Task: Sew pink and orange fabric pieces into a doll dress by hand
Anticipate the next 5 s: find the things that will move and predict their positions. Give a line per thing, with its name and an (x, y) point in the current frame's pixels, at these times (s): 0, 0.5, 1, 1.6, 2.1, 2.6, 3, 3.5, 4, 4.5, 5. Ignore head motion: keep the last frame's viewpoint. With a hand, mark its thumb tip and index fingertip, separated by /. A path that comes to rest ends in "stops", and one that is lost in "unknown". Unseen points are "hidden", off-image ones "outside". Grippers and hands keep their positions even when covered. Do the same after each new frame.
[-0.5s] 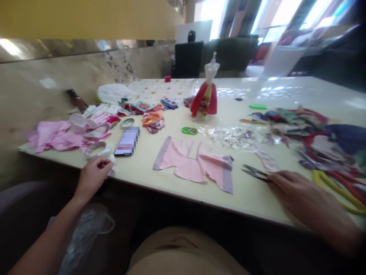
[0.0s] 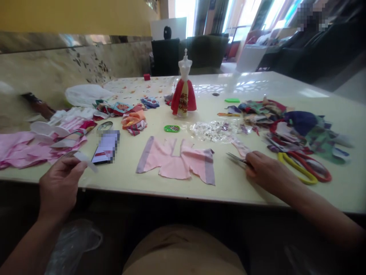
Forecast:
small black thread snips: (239, 160) (206, 126) (202, 120) (189, 133) (181, 137) stops
strip of white tape: (86, 160) (165, 136) (168, 127) (169, 128) (171, 129) (171, 128) (171, 128) (172, 129) (172, 129) (173, 130) (167, 129)
left hand: (89, 162)/(83, 161) (163, 131)/(159, 131) (165, 121)/(162, 122) (167, 122)/(163, 124) (170, 125)/(166, 128) (172, 126)/(168, 130) (171, 126)/(167, 130) (174, 128)/(170, 132) (174, 128)/(170, 132) (174, 129)/(170, 132) (163, 123)/(160, 126)
right hand: (248, 165)/(247, 166) (210, 123)/(207, 135) (193, 122)/(196, 132) (189, 127)/(187, 139) (181, 134)/(182, 146) (182, 135)/(183, 147) stops

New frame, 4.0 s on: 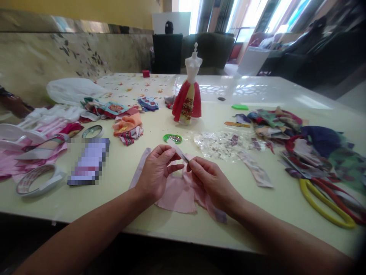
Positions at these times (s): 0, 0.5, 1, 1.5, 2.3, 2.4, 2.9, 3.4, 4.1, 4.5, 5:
strip of white tape: (175, 147) (176, 148) (167, 145) (174, 146) (179, 148) stops
left hand: (177, 148)/(171, 152) (178, 149)/(172, 152) (163, 139)/(159, 142) (175, 147)/(171, 149) (182, 152)/(178, 155) (183, 153)/(178, 155) (182, 153)/(178, 156) (183, 153)/(178, 157) (178, 149)/(174, 152) (181, 151)/(177, 154) (182, 152)/(177, 154)

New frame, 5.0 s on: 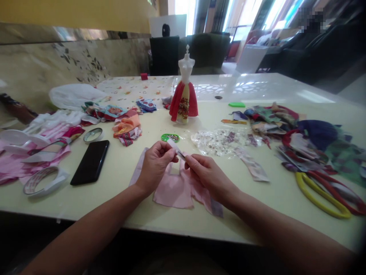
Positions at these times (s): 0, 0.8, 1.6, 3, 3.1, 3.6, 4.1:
strip of white tape: (174, 147) (172, 147) (174, 147) (182, 154) (182, 154) (183, 151) (176, 152)
left hand: (177, 150)/(172, 152) (173, 147)/(170, 151) (176, 149)/(171, 152) (183, 157)/(179, 161) (183, 157)/(179, 161) (183, 153)/(180, 156) (177, 150)/(174, 154)

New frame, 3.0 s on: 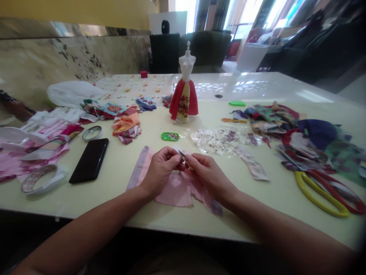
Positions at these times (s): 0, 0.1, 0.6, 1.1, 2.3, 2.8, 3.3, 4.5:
strip of white tape: (182, 153) (182, 153) (183, 149) (175, 150) (178, 151) (179, 151) stops
left hand: (183, 155)/(179, 159) (183, 155)/(179, 159) (183, 151)/(180, 155) (177, 148)/(174, 153) (177, 146)/(176, 149) (180, 150)/(177, 150) stops
right hand: (184, 155)/(187, 169) (184, 155)/(188, 169) (189, 150)/(193, 166) (183, 154)/(190, 169) (185, 154)/(190, 168) (184, 153)/(188, 168) (184, 153)/(188, 168) (184, 153)/(195, 168)

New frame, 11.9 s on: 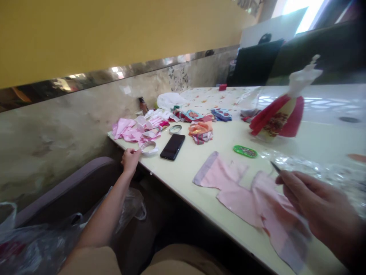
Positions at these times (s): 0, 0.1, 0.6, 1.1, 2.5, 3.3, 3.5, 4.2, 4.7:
small black thread snips: hidden (276, 168) (279, 168) (280, 173) (325, 235) outside outside stops
strip of white tape: hidden hidden (133, 152) hidden (223, 168) (233, 180) (238, 181) (216, 177) (211, 176)

